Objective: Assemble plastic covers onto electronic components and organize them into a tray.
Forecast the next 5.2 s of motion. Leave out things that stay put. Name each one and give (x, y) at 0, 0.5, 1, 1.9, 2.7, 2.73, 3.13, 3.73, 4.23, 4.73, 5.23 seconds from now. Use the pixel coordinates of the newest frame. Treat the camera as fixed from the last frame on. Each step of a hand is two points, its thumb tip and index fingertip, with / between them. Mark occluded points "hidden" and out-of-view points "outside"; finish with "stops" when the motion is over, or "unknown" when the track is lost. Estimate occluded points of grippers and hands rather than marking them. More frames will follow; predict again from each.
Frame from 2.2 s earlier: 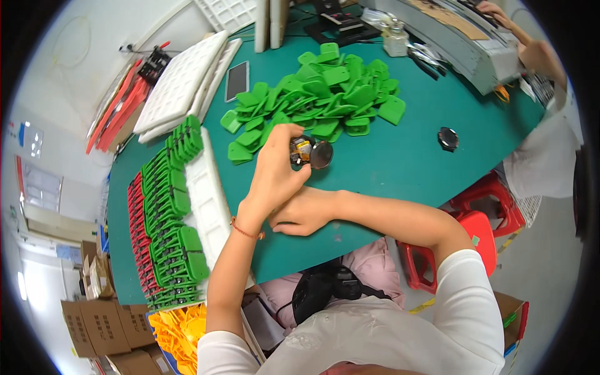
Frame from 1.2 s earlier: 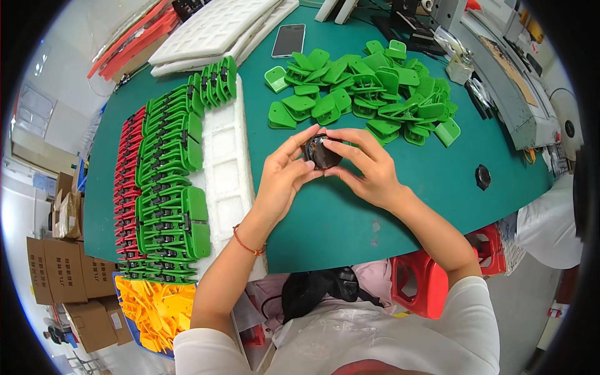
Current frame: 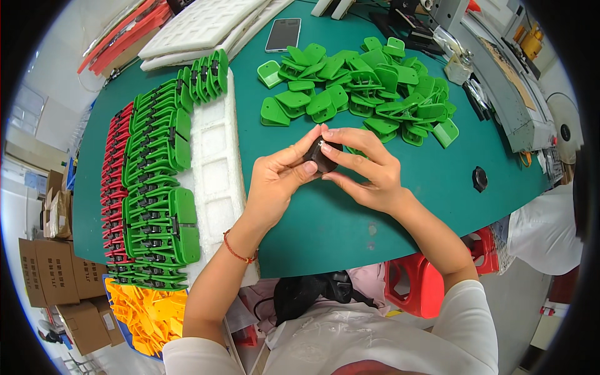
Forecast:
black round watch case with cover: (322, 156) (322, 158) (322, 159) (322, 159) (331, 167) (332, 168) (331, 179) (330, 186) (297, 148) (291, 138) (312, 152)
green plastic clip: (365, 137) (365, 137) (365, 137) (365, 137) (365, 137) (365, 137) (365, 137) (365, 137) (357, 144) (346, 144) (342, 168)
left hand: (317, 163)/(318, 127) (317, 165)/(319, 128) (316, 165)/(319, 128) (316, 167)/(321, 131) (326, 174)/(329, 153) (326, 175)/(330, 156) (328, 185)/(331, 169) (323, 186)/(327, 175) (292, 150)/(292, 131) (279, 141)/(289, 131) (305, 160)/(303, 143)
right hand: (330, 176)/(326, 149) (330, 177)/(326, 152) (329, 178)/(325, 151) (329, 180)/(324, 153) (335, 177)/(344, 153) (335, 178)/(344, 156) (339, 188)/(342, 173) (334, 194)/(340, 181) (343, 149)/(351, 134) (343, 150)/(348, 120) (361, 174)/(354, 143)

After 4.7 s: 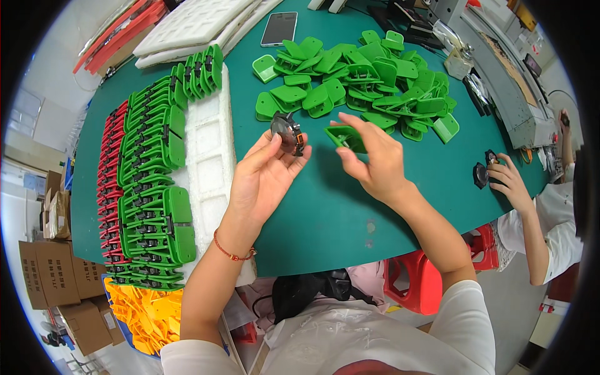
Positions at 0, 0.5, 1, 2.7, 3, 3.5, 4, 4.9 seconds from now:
black round watch case with cover: (288, 133) (310, 148) (293, 136) hidden hidden hidden hidden hidden
green plastic clip: (345, 139) (343, 163) (306, 159) (203, 131) (191, 117) (192, 112) (192, 111) (211, 88)
left hand: (276, 136)/(286, 126) (303, 156)/(301, 138) (279, 137)/(286, 121) (201, 103)/(180, 99) (191, 117)/(171, 109) (193, 120)/(172, 111) (195, 119)/(173, 112) (201, 92)/(196, 75)
right hand: (342, 146)/(348, 114) (361, 171)/(354, 138) (381, 129)/(379, 93) (347, 125)/(342, 96) (339, 133)/(337, 105) (336, 136)/(332, 111) (338, 135)/(334, 111) (333, 134)/(329, 112)

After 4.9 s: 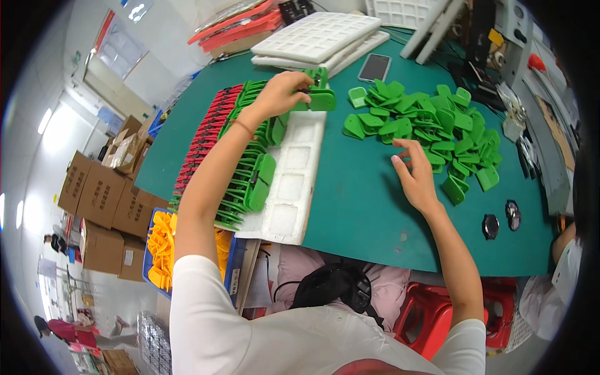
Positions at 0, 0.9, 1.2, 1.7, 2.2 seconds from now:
green plastic clip: (320, 99) (330, 106) (334, 96) (298, 105) (304, 107)
left hand: (310, 100)/(310, 87) (315, 104)/(319, 96) (318, 101)/(316, 91) (295, 113)/(284, 108) (299, 112)/(288, 108)

